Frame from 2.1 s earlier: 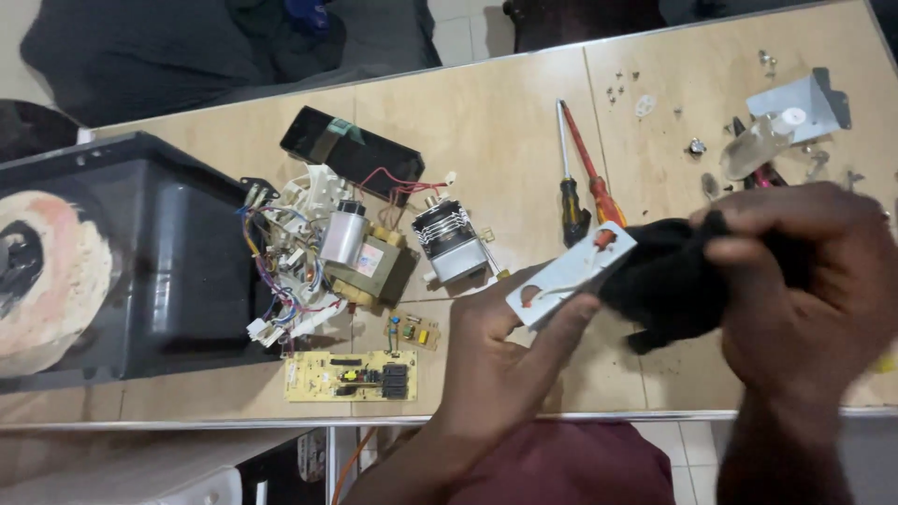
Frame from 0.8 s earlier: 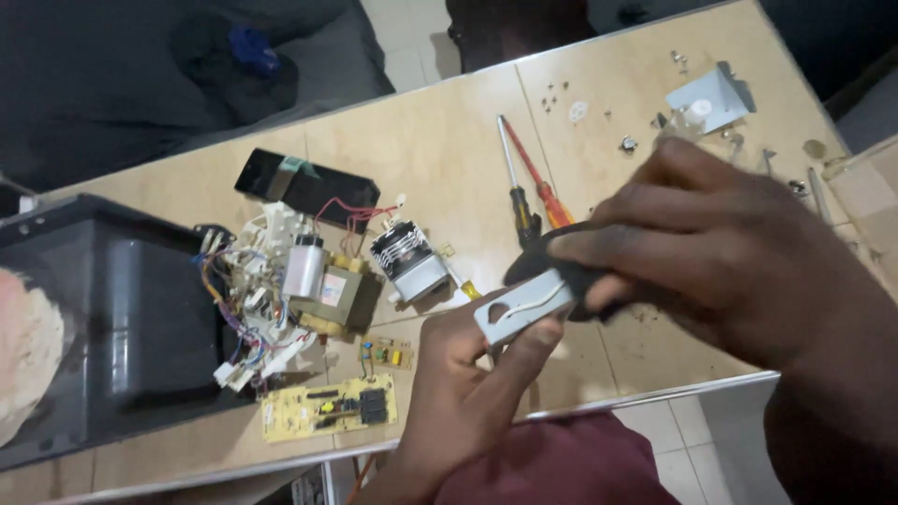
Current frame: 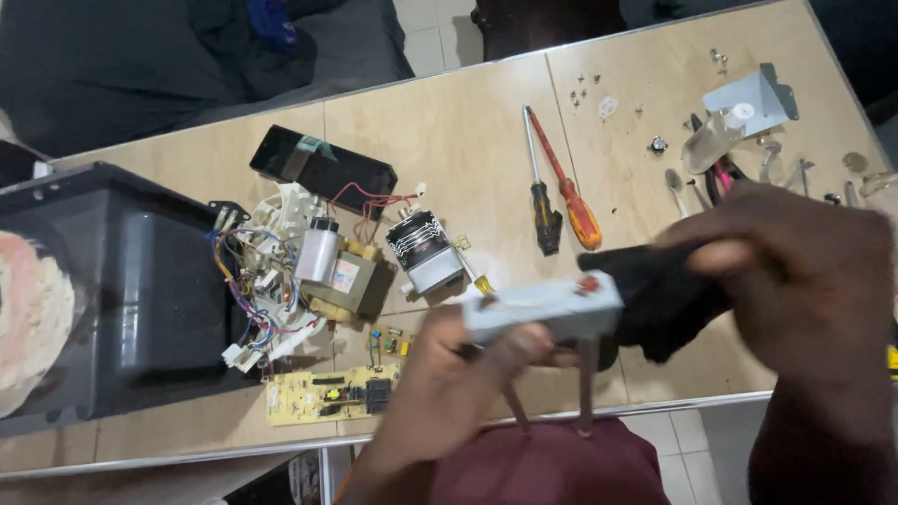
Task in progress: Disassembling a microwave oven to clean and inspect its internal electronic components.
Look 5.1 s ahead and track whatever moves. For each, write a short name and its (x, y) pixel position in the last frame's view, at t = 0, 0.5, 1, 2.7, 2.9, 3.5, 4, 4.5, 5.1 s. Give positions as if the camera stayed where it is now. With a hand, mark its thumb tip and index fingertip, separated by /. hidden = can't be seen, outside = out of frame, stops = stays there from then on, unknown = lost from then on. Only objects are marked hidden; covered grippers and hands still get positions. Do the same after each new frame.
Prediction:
twin-tube heating element with metal bracket: (544, 334) (459, 280) (510, 170) hidden (458, 134) stops
black cloth: (659, 299) (635, 325) (672, 312) (642, 333) (683, 319) (564, 343) (573, 318) (582, 287) (597, 238)
red and orange screwdriver: (567, 187) (567, 187) (567, 187) (567, 187) (567, 187) (567, 187) (591, 202) (569, 166) (529, 199)
black-handled screwdriver: (539, 189) (539, 189) (539, 189) (539, 189) (539, 189) (539, 189) (571, 202) (564, 178) (524, 210)
left hand: (533, 325)/(554, 324) (394, 212)/(437, 191) (484, 54)/(499, 68) unknown
right hand: (710, 253)/(664, 242) (622, 322)/(621, 286) (531, 270)/(521, 245) (644, 344)/(633, 301) (683, 340)/(710, 297) (518, 404)/(500, 353) (507, 346)/(504, 304) (553, 287)/(526, 254) (538, 247)/(545, 199)

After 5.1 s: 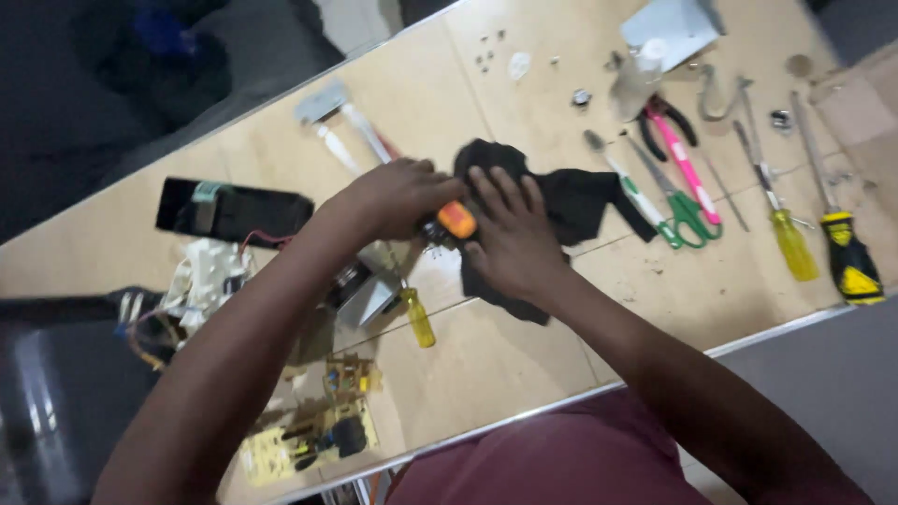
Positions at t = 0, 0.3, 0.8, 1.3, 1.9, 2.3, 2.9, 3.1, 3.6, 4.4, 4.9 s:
black cloth: (530, 217) (534, 184) (577, 246) (572, 258) stops
red and orange screwdriver: (438, 203) (441, 213) (432, 220) (418, 200) stops
black-handled screwdriver: (428, 224) (428, 233) (421, 241) (410, 226) stops
left hand: (424, 225)/(463, 197) (419, 236)/(457, 212) (420, 249)/(449, 231) (450, 152)/(451, 131) (471, 44)/(473, 54) (429, 43)/(427, 52) (427, 39)/(430, 3) (488, 49)/(476, 40) (426, 64)/(425, 65) (536, 149)/(510, 132) (567, 288)/(565, 277)
right hand: (464, 249)/(460, 195) (476, 184)/(500, 120) (527, 242)/(589, 180) (514, 71)/(508, 53) (495, 25)/(496, 31) (464, 39)/(457, 35) (505, 22)/(495, 20) (502, 44)/(489, 32) (459, 60)/(464, 57) (528, 179)/(532, 157) (543, 98)/(545, 48)

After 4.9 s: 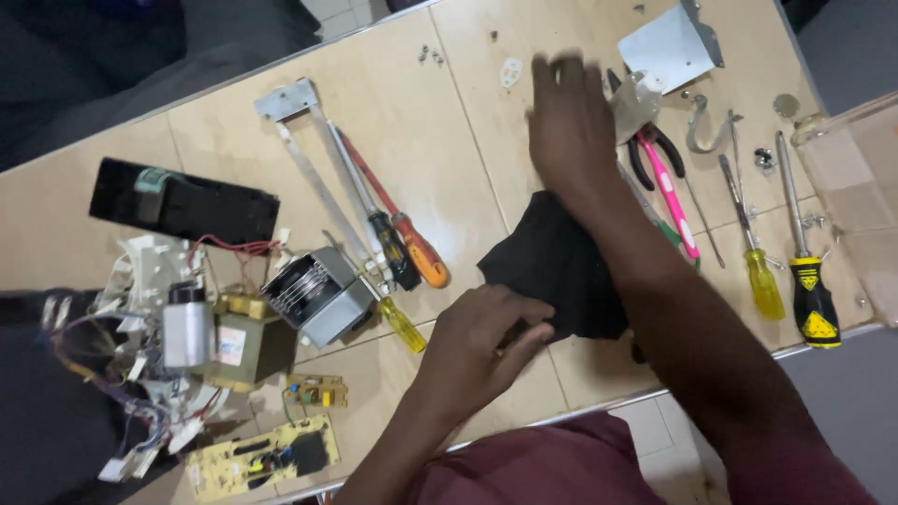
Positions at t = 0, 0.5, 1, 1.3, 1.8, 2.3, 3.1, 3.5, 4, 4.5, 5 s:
black cloth: (558, 274) (558, 274) (558, 274) (558, 274) (558, 274) (558, 274) (558, 274) (558, 274) (562, 252) (643, 242) (506, 320)
small white perforated disc: (511, 72) hidden hidden hidden hidden hidden (503, 64) (489, 31) stops
bunch of small screws: (431, 56) (431, 56) (451, 36) (462, 32) (453, 44) stops
left hand: (550, 328)/(548, 315) (420, 90)/(403, 58) (444, 36)/(444, 40) (454, 36)/(454, 32) (508, 138)/(496, 124) (475, 340)/(474, 314) (493, 371)/(494, 345) (470, 395)/(470, 374) (543, 296)/(525, 263) (567, 264)/(549, 248) (500, 356)/(495, 356)
right hand: (534, 109)/(541, 57) (463, 47)/(448, 32) (458, 38)/(442, 9) (474, 31)/outside (500, 31)/(502, 23) (496, 31)/(484, 47) (510, 62)/(512, 58) (514, 49)/(500, 37) (602, 288)/(609, 273) (770, 170)/(794, 186) (520, 348)/(530, 321)

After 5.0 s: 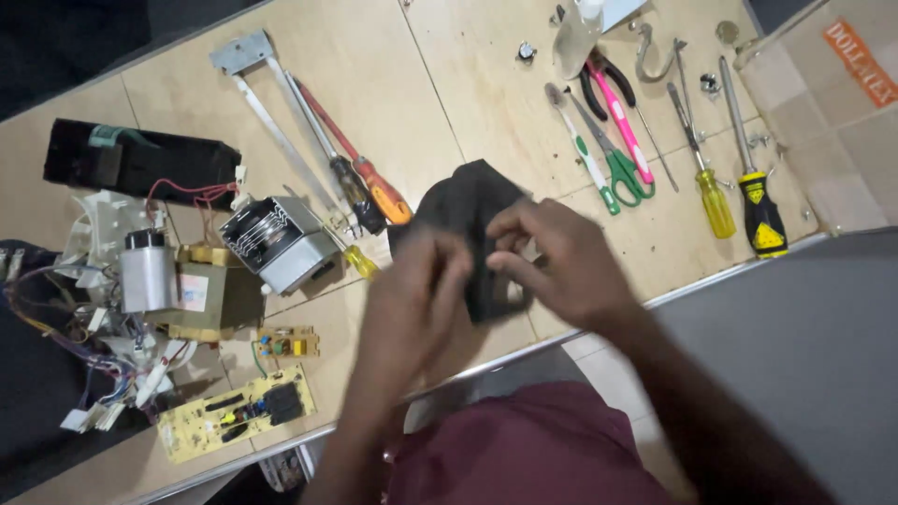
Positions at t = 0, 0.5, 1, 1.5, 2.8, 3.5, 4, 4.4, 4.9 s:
black cloth: (470, 231) (494, 248) (570, 176) (561, 170) (555, 182) stops
green and white toothbrush: (582, 149) (582, 149) (582, 149) (594, 138) (491, 178) (367, 135) stops
green-handled scissors: (617, 163) (617, 163) (617, 163) hidden (524, 239) (416, 149) stops
pink toothbrush: (622, 121) (622, 121) (622, 121) (611, 104) (487, 155) (364, 92) (438, 100) (434, 111) (434, 111)
long screwdriver with clear yellow handle: (706, 174) (706, 174) (706, 174) (706, 174) (706, 174) (706, 174) (706, 174) (706, 174) (693, 134)
left hand: (465, 263)/(461, 265) (463, 357)/(461, 329) (540, 283)/(531, 238) (617, 236)/(587, 189) (609, 269)/(593, 208) (489, 298)/(470, 259) (449, 220)/(438, 163) (590, 277)/(588, 229) (748, 190)/(699, 133)
right hand: (487, 260)/(495, 237) (509, 298)/(474, 255) (514, 233)/(503, 180) (608, 135)/(632, 120) (495, 205)/(513, 213) (396, 120)/(405, 96) (432, 131)/(442, 107) (712, 220)/(782, 166) (761, 204)/(788, 174)

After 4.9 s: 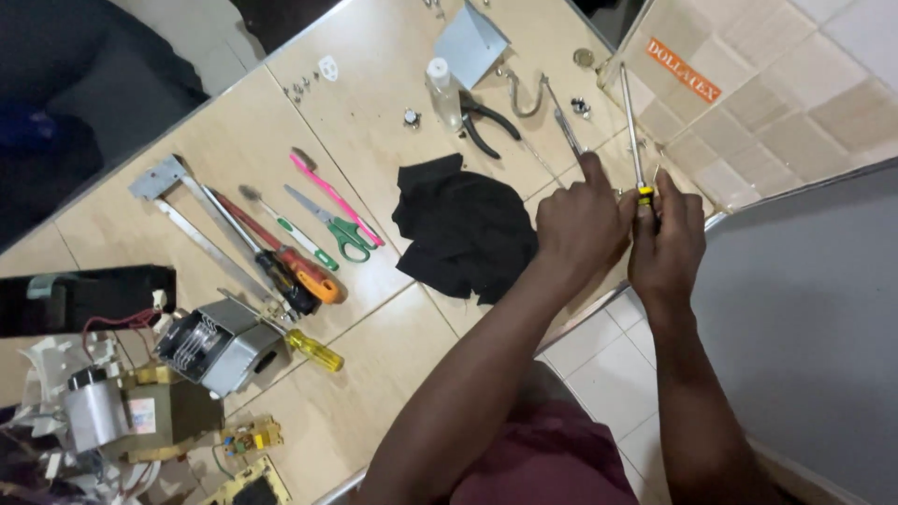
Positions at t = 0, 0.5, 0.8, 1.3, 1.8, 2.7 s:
long screwdriver with clear yellow handle: (578, 154) (590, 195) (590, 217) (320, 151) (332, 189) (333, 195)
large black and yellow screwdriver: (644, 192) (638, 204) (628, 238) (462, 203) (341, 178) (349, 184)
left hand: (637, 194)/(581, 153) (599, 224)/(581, 232) (582, 260)/(570, 261) (378, 250)/(361, 215) (385, 257)/(344, 216) (561, 182)/(560, 169)
right hand: (648, 206)/(665, 173) (628, 210)/(626, 200) (599, 247)/(610, 226) (361, 194)/(353, 157) (340, 191)/(347, 173) (578, 130)/(582, 144)

